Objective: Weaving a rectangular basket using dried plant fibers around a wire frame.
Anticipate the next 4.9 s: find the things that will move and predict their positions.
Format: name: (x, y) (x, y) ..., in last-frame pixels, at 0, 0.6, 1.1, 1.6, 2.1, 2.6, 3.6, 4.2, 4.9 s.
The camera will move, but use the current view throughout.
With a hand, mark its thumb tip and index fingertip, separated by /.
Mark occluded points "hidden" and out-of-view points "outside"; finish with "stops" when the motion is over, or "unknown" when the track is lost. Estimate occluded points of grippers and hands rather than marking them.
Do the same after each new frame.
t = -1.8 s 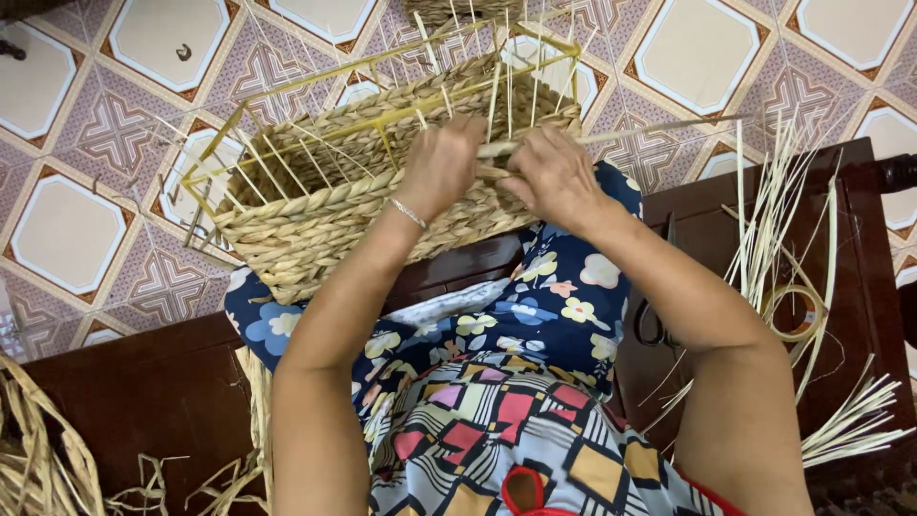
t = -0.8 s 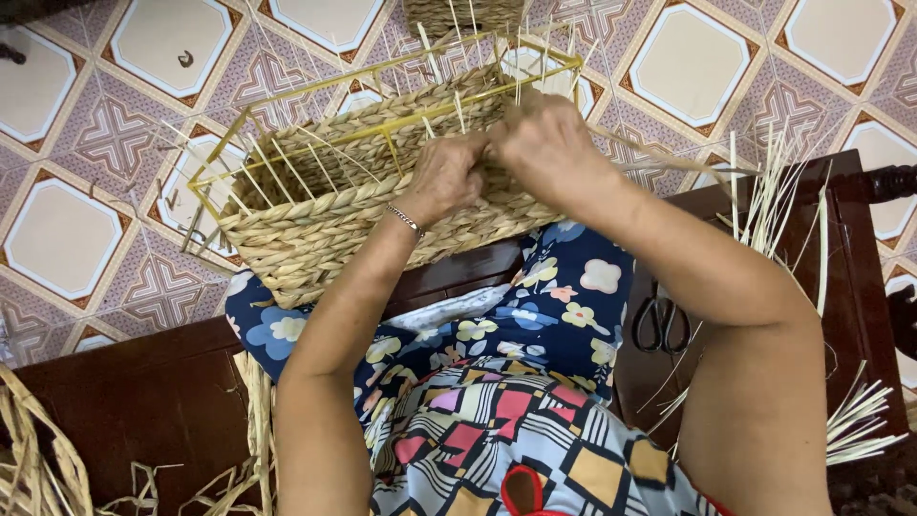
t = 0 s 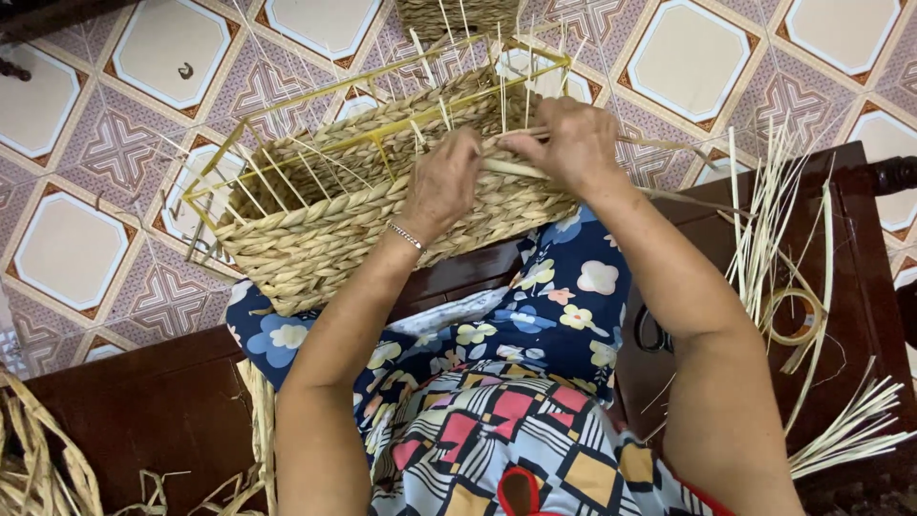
rectangular woven basket with yellow wire frame: (384, 183) (392, 177) (405, 175) (419, 169) (422, 174) (411, 177) (404, 182) (395, 177) (391, 178)
long flat tan dried fiber strand: hidden hidden hidden (201, 408) (234, 409) (218, 413) (428, 299) stops
left hand: (482, 154)/(473, 156) (476, 139)/(470, 134) (488, 129)/(479, 121) (397, 193)/(400, 179) (260, 381)/(247, 378) (261, 361)/(259, 359) (487, 169)/(485, 145) (497, 171)/(489, 175) (484, 136)/(493, 106)
right hand: (504, 144)/(544, 132) (543, 145)/(569, 153) (558, 145)/(573, 151) (556, 152)/(573, 165) (592, 112)/(594, 95) (495, 193)/(484, 181) (762, 59)/(759, 56) (512, 148)/(532, 143) (557, 195)/(582, 179)

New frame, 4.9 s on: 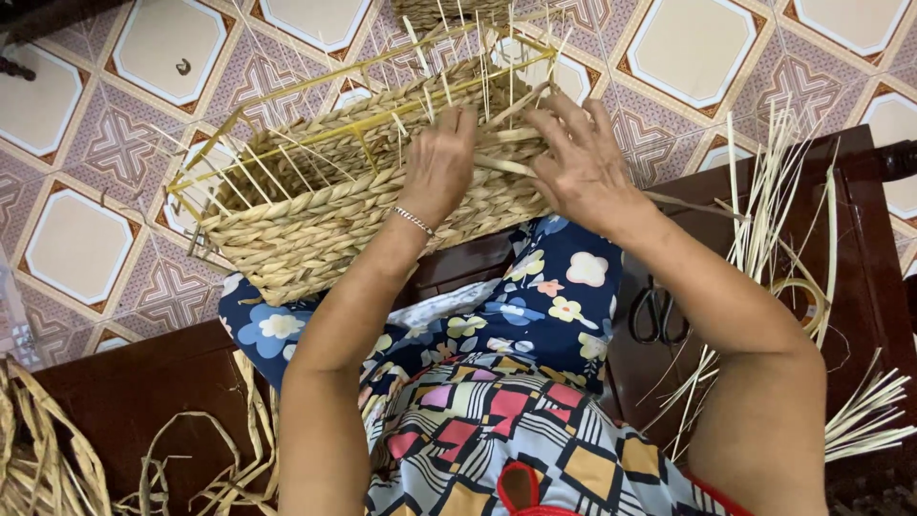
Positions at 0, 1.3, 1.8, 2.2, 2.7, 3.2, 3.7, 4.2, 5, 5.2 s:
left hand: (456, 129)/(462, 100) (487, 142)/(481, 141) (480, 124)/(472, 98) (485, 134)/(501, 113) (482, 150)/(502, 118) (518, 176)/(517, 143) (505, 145)/(498, 134) (495, 122)/(488, 110) (503, 128)/(507, 119) (505, 147)/(530, 119)
right hand: (525, 185)/(547, 168) (502, 136)/(533, 126) (529, 175)/(541, 139) (545, 168)/(539, 152) (550, 156)/(544, 136) (524, 120)/(526, 112) (518, 125)/(544, 105) (536, 141)/(553, 143) (561, 136)/(578, 136) (552, 104)/(565, 103)

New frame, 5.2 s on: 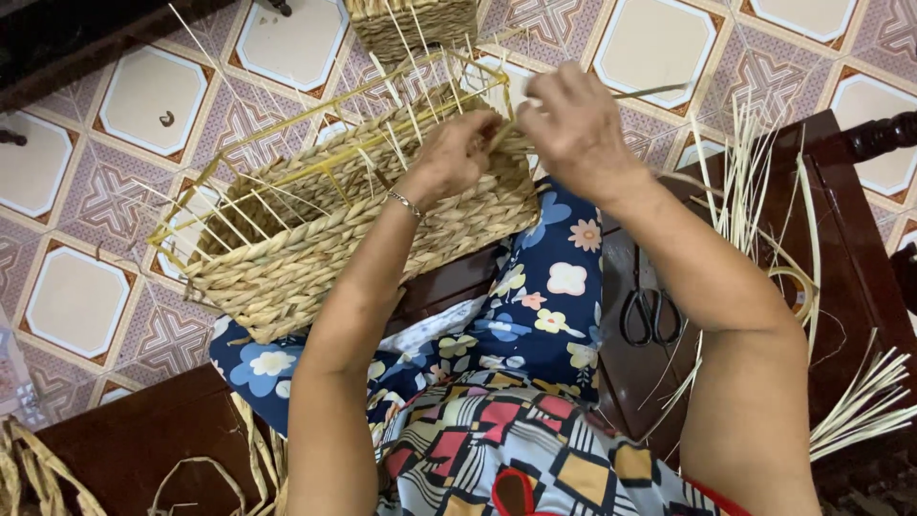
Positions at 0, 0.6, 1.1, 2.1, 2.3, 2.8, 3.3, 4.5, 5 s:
rectangular woven basket with yellow wire frame: (352, 204) (354, 201) (353, 194) (391, 207) (378, 215) (318, 231) stops
black scissors: (648, 305) (648, 305) (648, 305) (648, 305) (648, 305) (648, 305) (648, 305) (600, 329) (458, 263)
long flat tan dried fiber strand: hidden hidden hidden (377, 323) (377, 335) (389, 309) (379, 273) (448, 305) (434, 300)
left hand: (480, 160)/(502, 130) (498, 122)/(497, 114) (494, 127)/(488, 124) (375, 336)/(370, 337) (373, 337)/(373, 334) (402, 296)/(403, 282) (391, 209)/(393, 197) (436, 210)/(444, 205) (412, 214)/(421, 217)
right hand: (519, 116)/(531, 114) (528, 97)/(538, 100) (514, 119)/(533, 124) (552, 113)/(557, 111) (569, 95)/(574, 89) (436, 249)/(437, 243) (597, 209)/(595, 212) (575, 318)/(617, 273) (446, 299)/(472, 234)

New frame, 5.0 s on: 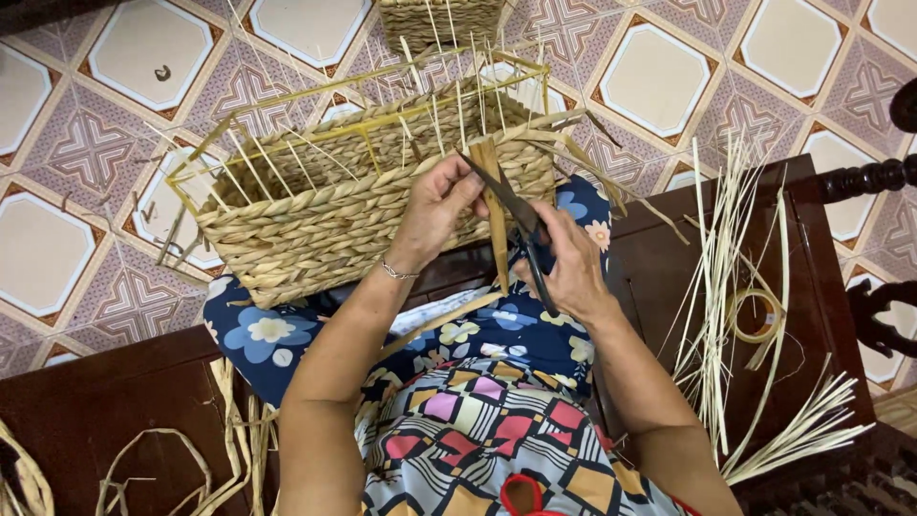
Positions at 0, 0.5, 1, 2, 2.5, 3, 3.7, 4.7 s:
black scissors: (521, 226) (521, 228) (533, 230) (613, 304) (609, 319) stops
long flat tan dried fiber strand: (500, 258) (491, 263) (477, 270) (514, 255) (574, 256) (617, 96) (689, 103) (685, 108)
left hand: (478, 176)/(484, 182) (483, 176)/(484, 185) (496, 192)/(494, 198) (478, 146)/(468, 146) (510, 115)/(505, 105) (510, 139)/(511, 131) (506, 155)/(504, 156) (513, 132)/(531, 119)
right hand: (506, 261)/(533, 202) (510, 261)/(532, 215) (524, 253)/(537, 211) (613, 304)/(645, 290) (570, 128)/(572, 97) unknown

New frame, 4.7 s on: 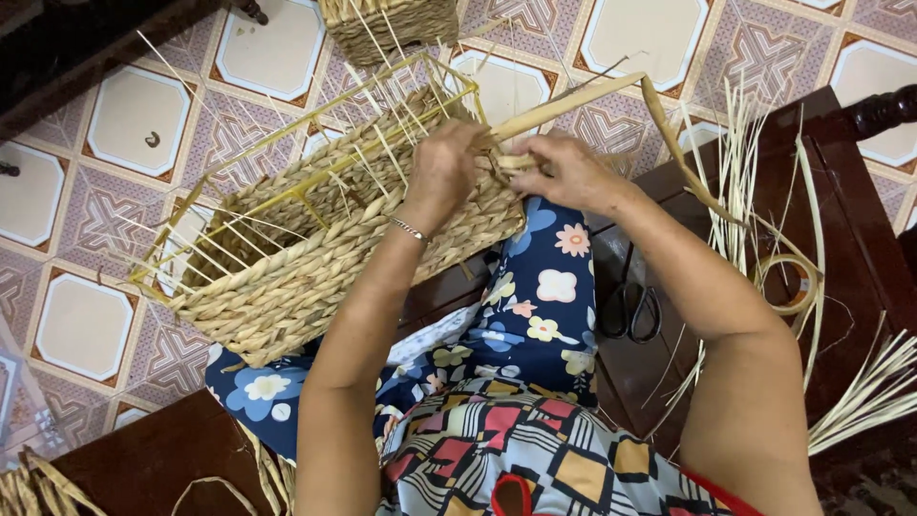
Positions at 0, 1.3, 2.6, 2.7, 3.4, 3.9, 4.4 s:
rectangular woven basket with yellow wire frame: (341, 222) (333, 232) (331, 226) (330, 223) (319, 220) (317, 215) (335, 199)
long flat tan dried fiber strand: (642, 83) (477, 38) (391, 117) (390, 122) (540, 128) (544, 97) (427, 139)
left hand: (469, 144)/(484, 127) (467, 133)/(457, 133) (465, 155)/(467, 153) (470, 153)/(466, 145) (475, 130)/(468, 135) (466, 119)/(462, 120) (265, 161)/(275, 189)
right hand: (516, 191)/(513, 155) (479, 110)/(473, 102) (488, 111)/(478, 107) (488, 109)/(482, 111) (591, 97)/(585, 114) (537, 121)/(523, 102) (485, 151)/(490, 109)

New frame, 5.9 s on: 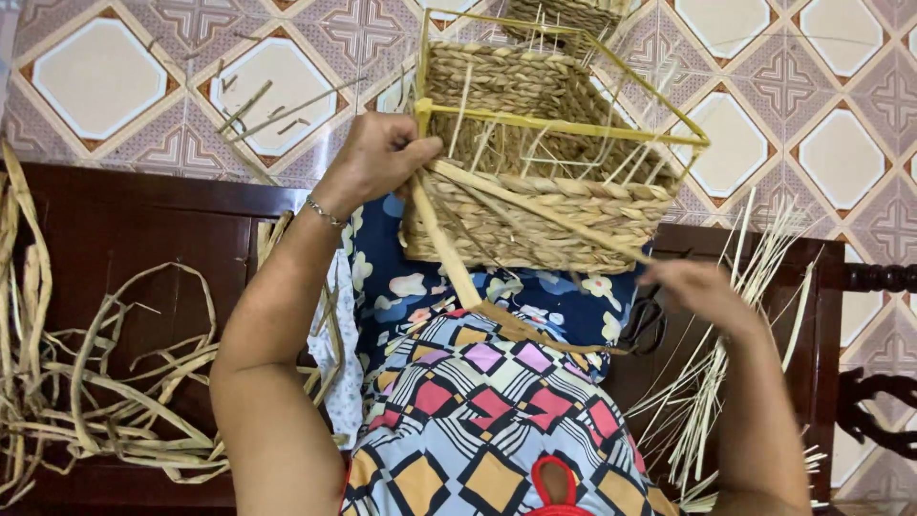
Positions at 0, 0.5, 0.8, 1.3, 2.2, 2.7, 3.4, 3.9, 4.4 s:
rectangular woven basket with yellow wire frame: (545, 161) (540, 142) (539, 148) (553, 153) stops
long flat tan dried fiber strand: (537, 211) (543, 212) (492, 191) (542, 251) (519, 283) (499, 270) (481, 222) (490, 192) (504, 176)
left hand: (435, 141)/(418, 162) (443, 144)/(425, 161) (445, 138)/(427, 162) (465, 164)/(437, 143) (476, 190)/(456, 176) (446, 187)/(443, 179) (455, 159)/(460, 151) (470, 212)/(493, 174) (476, 193)/(469, 185)
right hand: (667, 270)/(657, 277) (462, 321)/(502, 270) (493, 216)/(481, 211) (552, 189)/(568, 193) (559, 158)/(562, 163) (498, 178)/(532, 170) (475, 242)/(491, 184) (507, 188)/(507, 174) (503, 183)/(535, 180)

